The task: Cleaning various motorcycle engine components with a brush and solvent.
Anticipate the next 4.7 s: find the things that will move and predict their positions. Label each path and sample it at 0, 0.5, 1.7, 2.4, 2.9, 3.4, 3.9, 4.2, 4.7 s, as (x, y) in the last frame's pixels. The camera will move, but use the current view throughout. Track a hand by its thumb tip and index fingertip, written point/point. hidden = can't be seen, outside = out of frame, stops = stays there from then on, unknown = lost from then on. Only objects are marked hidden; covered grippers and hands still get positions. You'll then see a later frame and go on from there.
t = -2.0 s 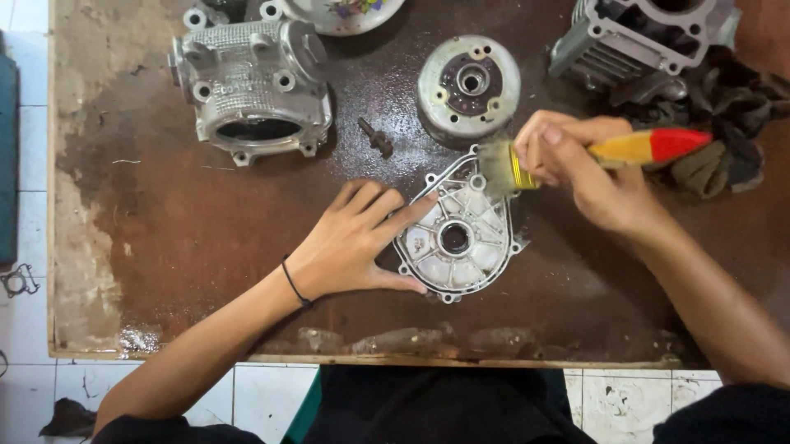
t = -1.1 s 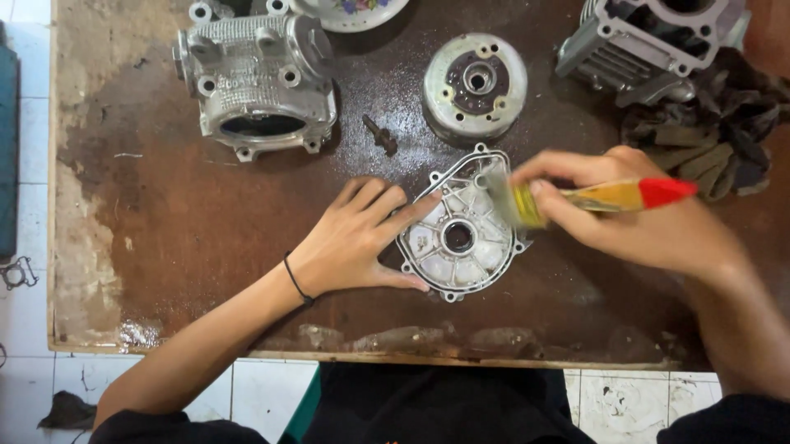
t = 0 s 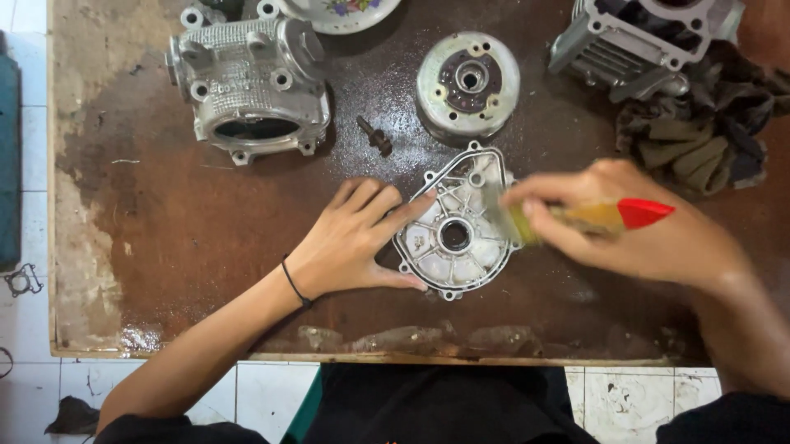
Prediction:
yellow paintbrush with red tip: (578, 217) (588, 220) (577, 192) (579, 230) (599, 166) (592, 163) (597, 199) (608, 183) (583, 198)
right hand: (528, 196)/(508, 189) (532, 230)/(505, 224) (536, 162)/(514, 143) (524, 220)/(506, 213) (540, 178)/(519, 183) (546, 148)/(522, 152) (544, 180)/(527, 183) (549, 171)/(527, 167) (534, 191)/(515, 158)

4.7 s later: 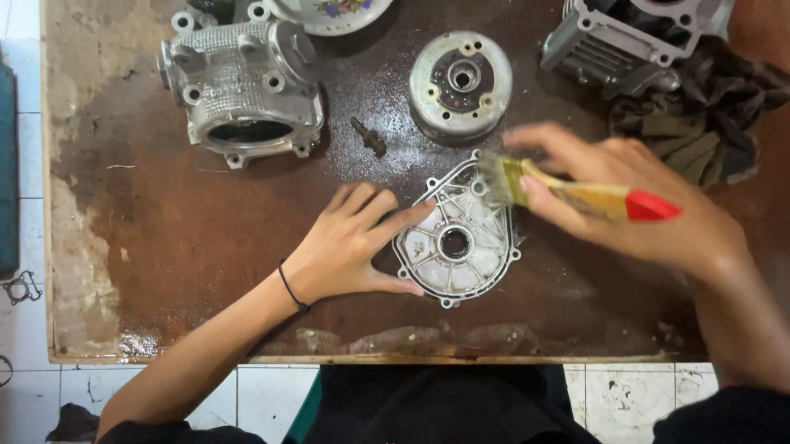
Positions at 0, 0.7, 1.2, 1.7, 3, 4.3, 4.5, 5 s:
yellow paintbrush with red tip: (578, 195) (586, 223) (594, 144) (507, 245) (557, 149) (518, 223) (545, 179) (509, 232)
silver ribbed gearbox cover: (457, 232) (459, 229) (461, 231) (461, 226) (469, 229) (472, 228) stops
left hand: (420, 293)/(432, 201) (421, 292)/(432, 200) (421, 294)/(431, 203) (420, 292)/(428, 204) (425, 297)/(419, 221) (432, 295)/(409, 236) stops
right hand: (528, 188)/(510, 155) (529, 236)/(520, 237) (531, 177)/(522, 184) (459, 231)/(465, 209) (505, 147)/(497, 145) (470, 211)/(469, 196) (499, 166)/(488, 165) (470, 211)/(474, 194)

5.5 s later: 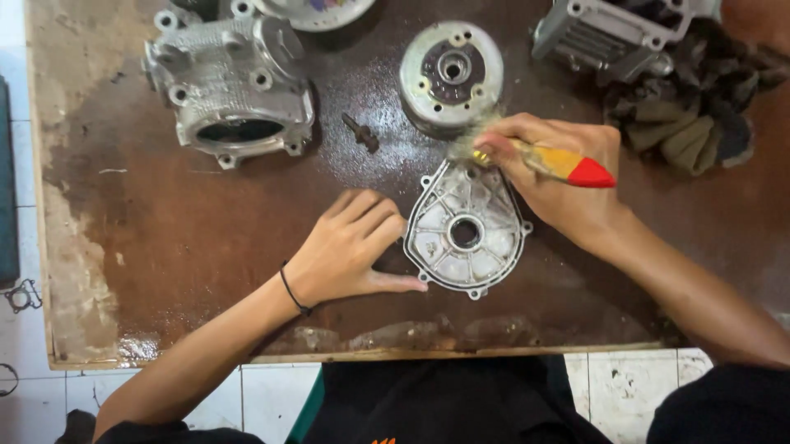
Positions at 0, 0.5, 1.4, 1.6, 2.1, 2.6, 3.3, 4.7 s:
yellow paintbrush with red tip: (536, 159) (529, 180) (494, 238) (540, 153) (534, 182) (498, 231) (547, 156) (502, 218)
right hand: (469, 163)/(476, 153) (476, 162)/(482, 154) (450, 216)/(451, 207) (481, 157)/(484, 154) (488, 152)/(485, 151) (456, 210)/(454, 199) (500, 140)/(496, 136) (456, 198)/(460, 184)

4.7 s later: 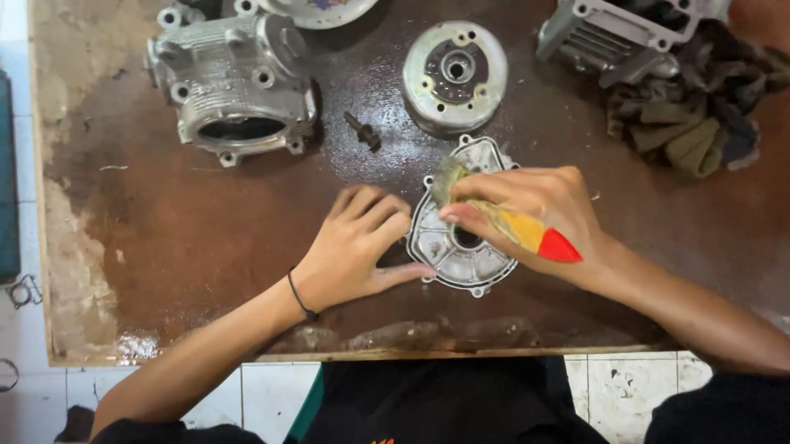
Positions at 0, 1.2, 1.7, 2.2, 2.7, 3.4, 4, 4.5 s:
yellow paintbrush with red tip: (504, 221) (506, 228) (543, 169) (553, 153) (525, 214) (555, 145) (503, 241) (506, 220)
right hand: (458, 200)/(461, 186) (462, 213)/(459, 207) (482, 178)/(482, 170) (505, 146)/(500, 142) (485, 181)/(484, 183) (504, 138)/(509, 144) (464, 213)/(462, 201) (463, 207)/(455, 204)

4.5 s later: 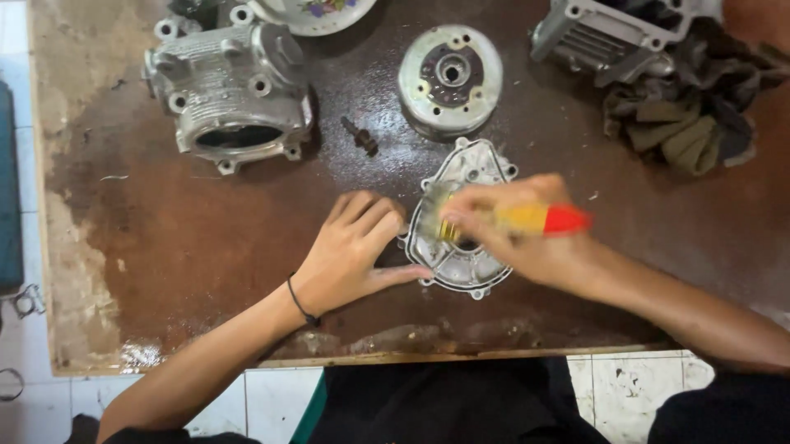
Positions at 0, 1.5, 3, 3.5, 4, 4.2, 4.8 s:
yellow paintbrush with red tip: (504, 220) (540, 206) (539, 181) (548, 168) (523, 227) (523, 200) (518, 219)
right hand: (460, 208)/(452, 204) (470, 236)/(468, 175) (463, 208)/(462, 179) (475, 181)/(483, 160) (456, 214)/(461, 182) (454, 230)/(451, 198) (457, 208)/(462, 178)

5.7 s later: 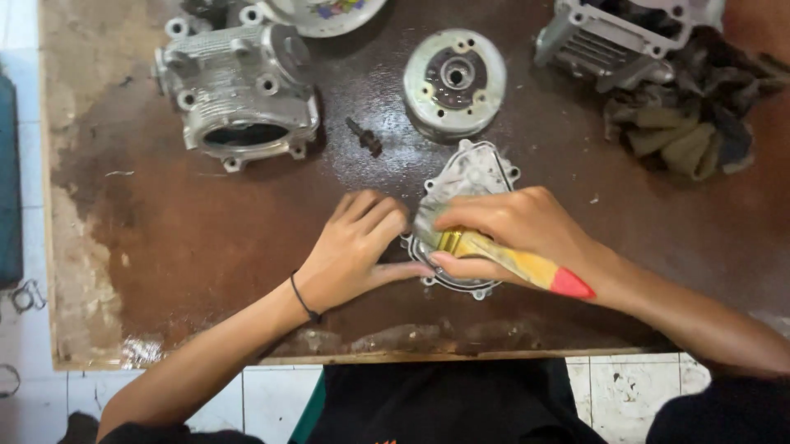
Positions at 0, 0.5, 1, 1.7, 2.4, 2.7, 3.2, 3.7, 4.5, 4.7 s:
yellow paintbrush with red tip: (501, 255) (511, 231) (540, 182) (512, 255) (518, 254) (550, 176) (529, 238) (516, 258) (547, 217) (523, 253)
right hand: (446, 249)/(447, 213) (449, 241)/(449, 206) (467, 202)/(472, 177) (452, 249)/(451, 227) (459, 228)/(467, 210) (479, 198)/(483, 173) (465, 223)/(468, 194) (459, 238)/(463, 213) (478, 209)/(483, 182) (461, 271)/(456, 244)

